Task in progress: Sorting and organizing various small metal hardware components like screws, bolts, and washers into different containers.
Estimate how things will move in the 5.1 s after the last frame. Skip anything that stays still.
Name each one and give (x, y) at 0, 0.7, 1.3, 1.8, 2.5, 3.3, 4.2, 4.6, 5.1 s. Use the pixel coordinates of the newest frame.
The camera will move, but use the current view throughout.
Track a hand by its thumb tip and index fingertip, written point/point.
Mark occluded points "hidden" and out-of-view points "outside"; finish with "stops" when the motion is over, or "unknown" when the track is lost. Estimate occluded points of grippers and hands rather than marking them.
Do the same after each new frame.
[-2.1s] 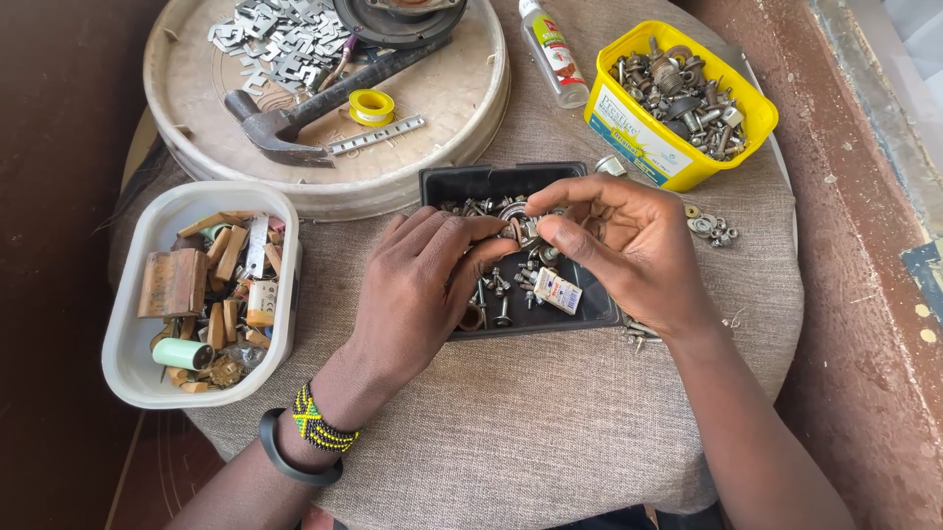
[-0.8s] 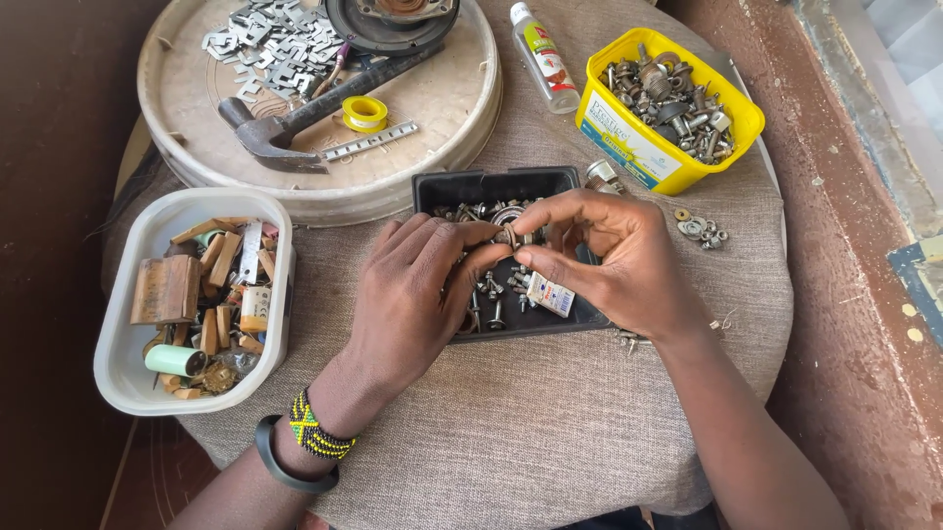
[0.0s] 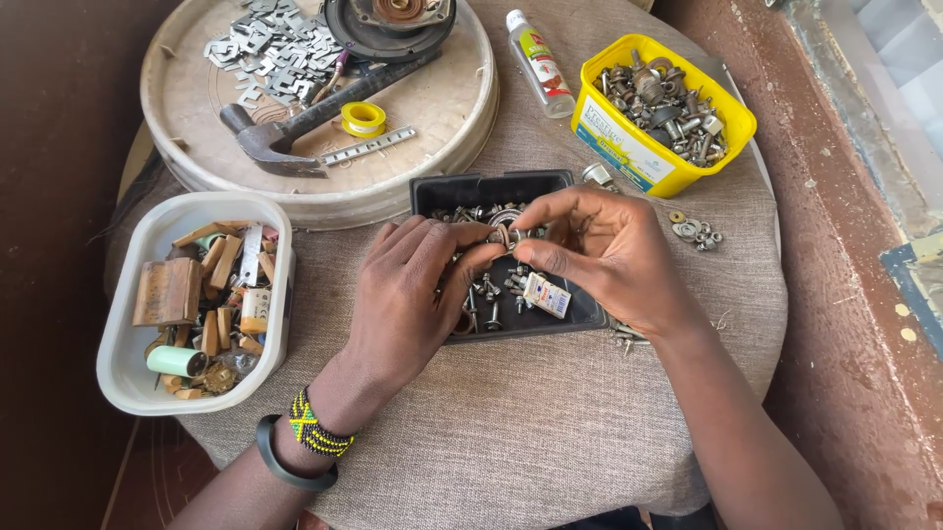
right hand: (520, 252)/(518, 222) (517, 244)/(509, 217) (511, 255)/(503, 205) (518, 241)/(506, 221) (518, 240)/(512, 215) (517, 247)/(512, 218) (517, 243)/(512, 210) (524, 240)/(516, 217) (520, 248)/(518, 205)

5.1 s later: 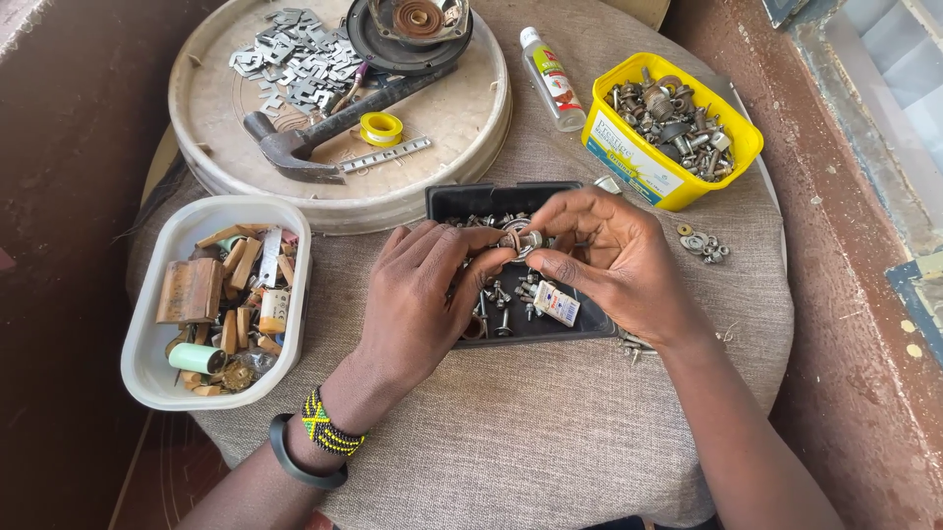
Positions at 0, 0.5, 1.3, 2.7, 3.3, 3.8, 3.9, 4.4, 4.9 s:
silver hex nut: (533, 238) (531, 239) (532, 239) (627, 203) (689, 238) hidden hidden hidden hidden
right hand: (533, 256)/(532, 215) (538, 250)/(531, 231) (536, 250)/(531, 223) (628, 222)/(624, 194) (686, 231)/(683, 216) (688, 224)/(677, 215) (620, 260)/(608, 229) (523, 264)/(514, 223) (529, 281)/(528, 243)

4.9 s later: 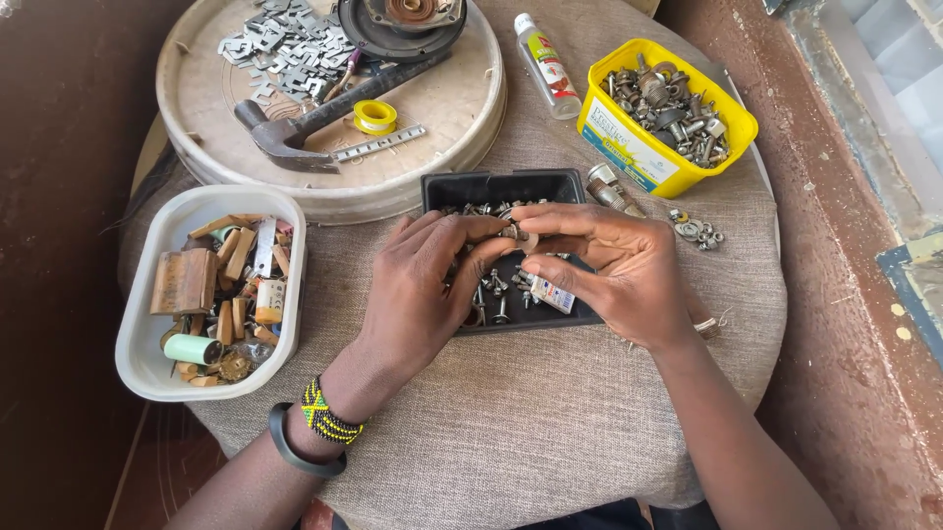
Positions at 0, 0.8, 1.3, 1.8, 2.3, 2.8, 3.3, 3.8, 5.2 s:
short thick bolt: (510, 231) (522, 236) (531, 239) (627, 286) (639, 303) hidden hidden hidden hidden
rusty brown washer: (528, 241) hidden hidden (690, 219) stops
long thin silver bolt: hidden hidden hidden hidden hidden hidden hidden (513, 250) (517, 220)
left hand: (507, 247)/(503, 231) (504, 243)/(494, 239) (504, 251)/(513, 232) (520, 267)/(529, 237) (446, 210)/(466, 203) (442, 209)/(459, 198) (452, 230)/(465, 211) (471, 228)/(487, 217) (483, 211)/(490, 195)
right hand: (527, 267)/(525, 229) (629, 230)/(636, 205) (656, 223)/(658, 206) (645, 309)/(642, 278) (646, 317)/(639, 289) (513, 314)/(492, 297) (484, 298)/(480, 279) (511, 263)/(507, 246) (518, 240)/(501, 216)

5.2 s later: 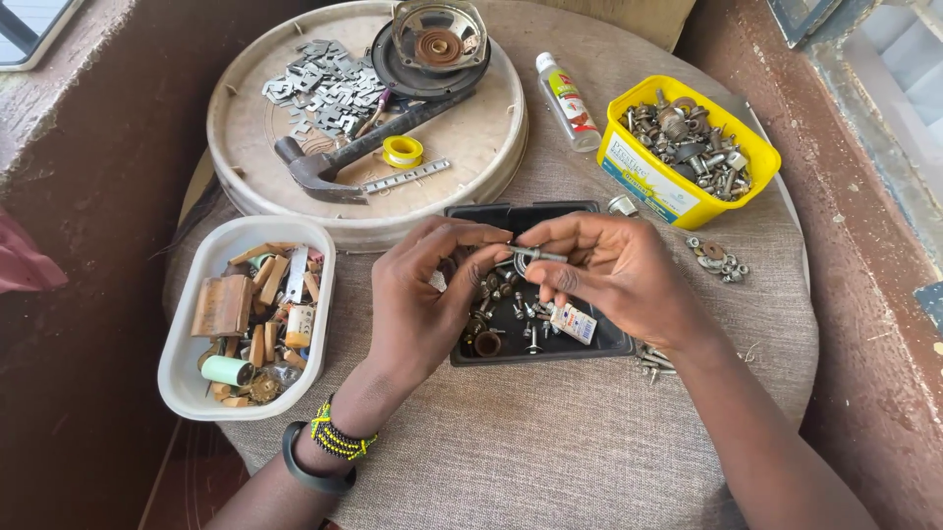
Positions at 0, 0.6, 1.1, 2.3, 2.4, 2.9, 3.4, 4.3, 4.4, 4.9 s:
long thin silver bolt: (536, 253) (551, 247) (551, 257) (553, 254) (558, 247) (537, 250) (522, 254) (560, 240) (556, 242) (535, 252)
left hand: (504, 245)/(510, 230) (511, 250)/(515, 255) (519, 262)/(521, 249) (519, 266)/(524, 259) (533, 279)/(514, 224) (520, 264)/(507, 219) (514, 264)/(523, 236) (531, 246)/(548, 240) (522, 245)/(545, 247) (515, 245)/(524, 238)
right hand: (537, 272)/(522, 248) (541, 256)/(542, 236) (538, 263)/(546, 248) (533, 256)/(546, 245) (540, 254)/(553, 241) (535, 256)/(538, 245) (535, 257)/(538, 246) (552, 243)/(549, 233) (544, 260)/(543, 254) (535, 258)/(530, 248)

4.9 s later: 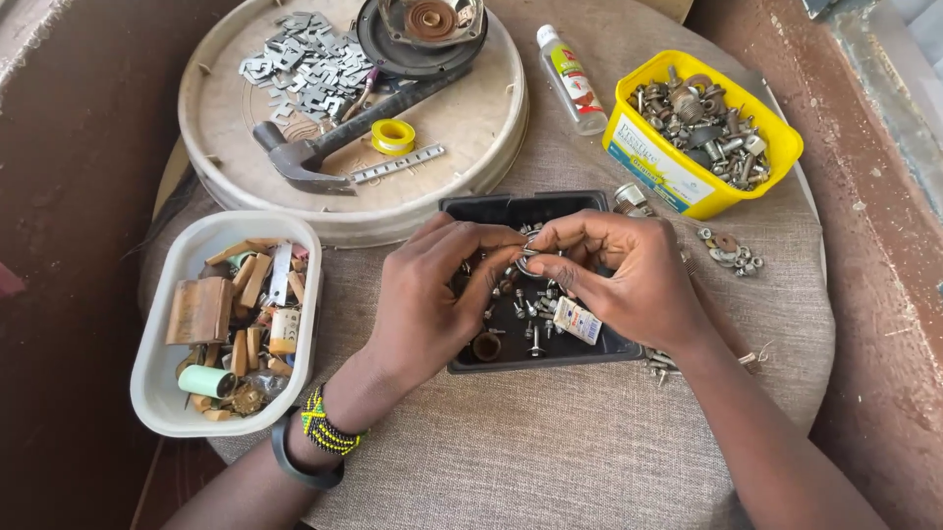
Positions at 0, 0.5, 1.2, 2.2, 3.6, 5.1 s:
long thin silver bolt: (538, 253) (550, 246) (551, 233) (528, 246) (540, 255) (534, 258)
left hand: (516, 248)/(526, 240) (513, 242)/(520, 229) (500, 231)/(509, 211) (509, 238)/(520, 220) (505, 239)/(497, 260) (501, 248)/(468, 292)
right hand: (537, 258)/(532, 248) (546, 252)/(543, 236) (550, 243)/(553, 229) (539, 247)/(535, 239) (525, 262)/(532, 249) (529, 270)/(531, 264)

